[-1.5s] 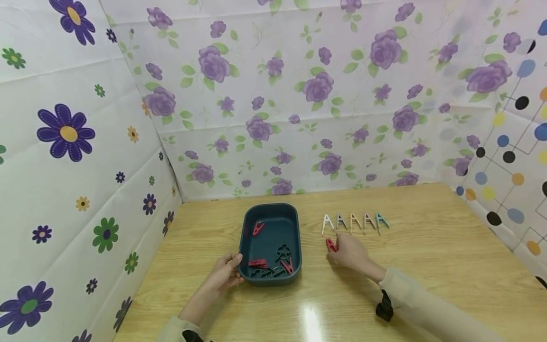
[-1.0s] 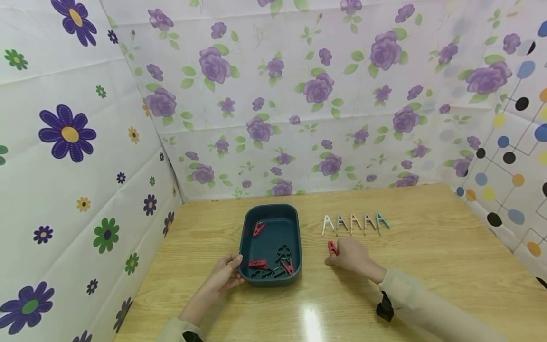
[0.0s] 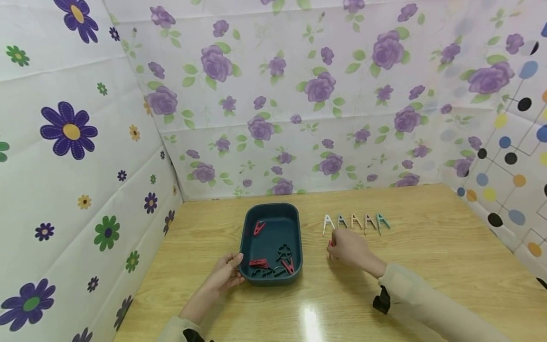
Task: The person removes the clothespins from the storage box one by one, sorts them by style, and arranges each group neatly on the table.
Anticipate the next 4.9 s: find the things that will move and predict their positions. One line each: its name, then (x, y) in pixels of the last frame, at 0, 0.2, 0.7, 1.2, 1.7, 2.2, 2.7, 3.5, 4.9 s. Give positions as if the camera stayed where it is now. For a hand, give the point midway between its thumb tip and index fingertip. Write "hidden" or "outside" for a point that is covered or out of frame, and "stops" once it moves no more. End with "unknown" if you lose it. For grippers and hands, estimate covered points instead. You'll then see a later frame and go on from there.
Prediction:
red clothespin: (258, 262) (258, 262) (258, 262) (258, 262) (258, 262) (258, 265) (261, 263) (266, 257) (277, 234)
right hand: (328, 247) (317, 240) (296, 237) (275, 244) (261, 258) (261, 263) (264, 263) (267, 256) (280, 240)

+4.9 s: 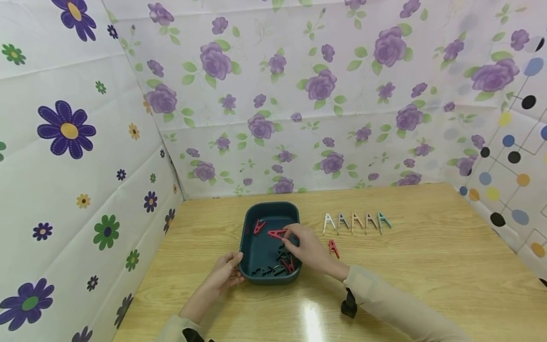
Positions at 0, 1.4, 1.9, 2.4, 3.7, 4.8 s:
red clothespin: (277, 234) (305, 228) (320, 228) (331, 230) (348, 246) (346, 248)
right hand: (280, 239) (308, 233) (321, 235) (330, 237) (343, 251) (339, 256)

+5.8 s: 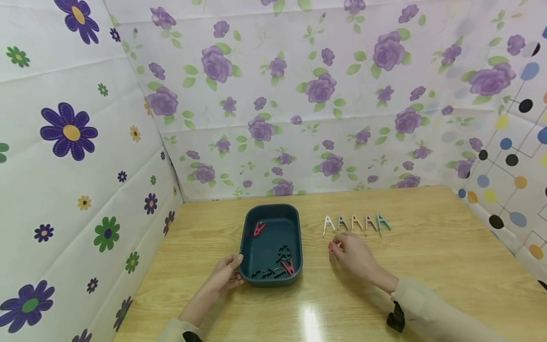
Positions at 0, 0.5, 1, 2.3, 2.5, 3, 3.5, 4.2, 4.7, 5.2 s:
red clothespin: (289, 268) (289, 268) (289, 268) (289, 268) (289, 268) (288, 267) (285, 261) (283, 249) (288, 245) (293, 238)
right hand: (326, 244) (313, 239) (300, 242) (282, 256) (284, 259) (284, 263) (283, 255) (279, 244) (285, 241) (293, 237)

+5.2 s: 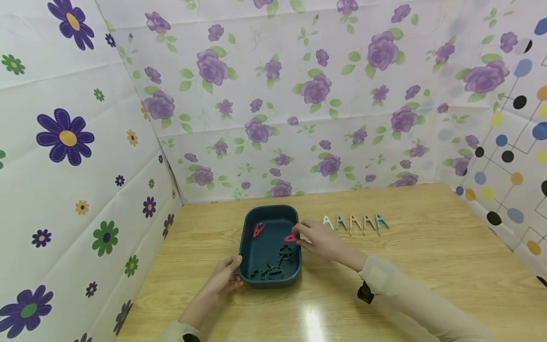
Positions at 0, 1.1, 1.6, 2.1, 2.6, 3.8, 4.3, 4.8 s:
red clothespin: (291, 238) (309, 237) (320, 239) (329, 236) (339, 236) (358, 241) stops
right hand: (291, 238) (308, 238) (316, 240) (325, 238) (333, 239) (352, 243) stops

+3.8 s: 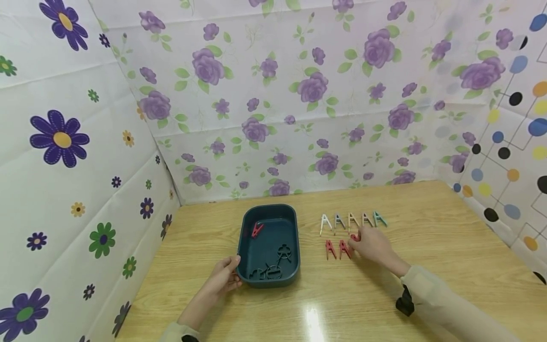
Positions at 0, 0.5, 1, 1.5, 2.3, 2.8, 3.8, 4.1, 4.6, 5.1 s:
right hand: (350, 241) (351, 247) (350, 245) (347, 236) (329, 227) (315, 224) (291, 222) (283, 222) (274, 224) (269, 227)

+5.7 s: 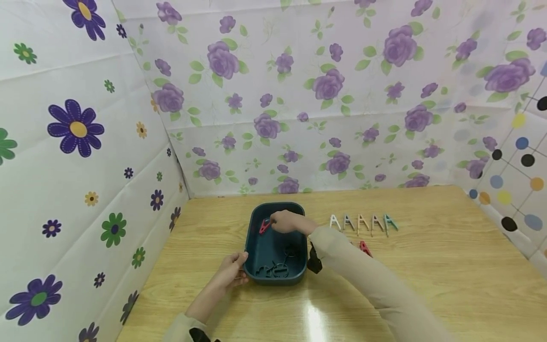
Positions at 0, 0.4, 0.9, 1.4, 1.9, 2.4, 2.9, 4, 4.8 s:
red clothespin: (264, 226) (264, 227) (263, 229) (267, 234) (271, 240) (270, 233) (274, 231) (281, 229) (286, 223)
right hand: (268, 223) (265, 221) (263, 228) (269, 234) (273, 236) (272, 232) (274, 232) (279, 231) (284, 225)

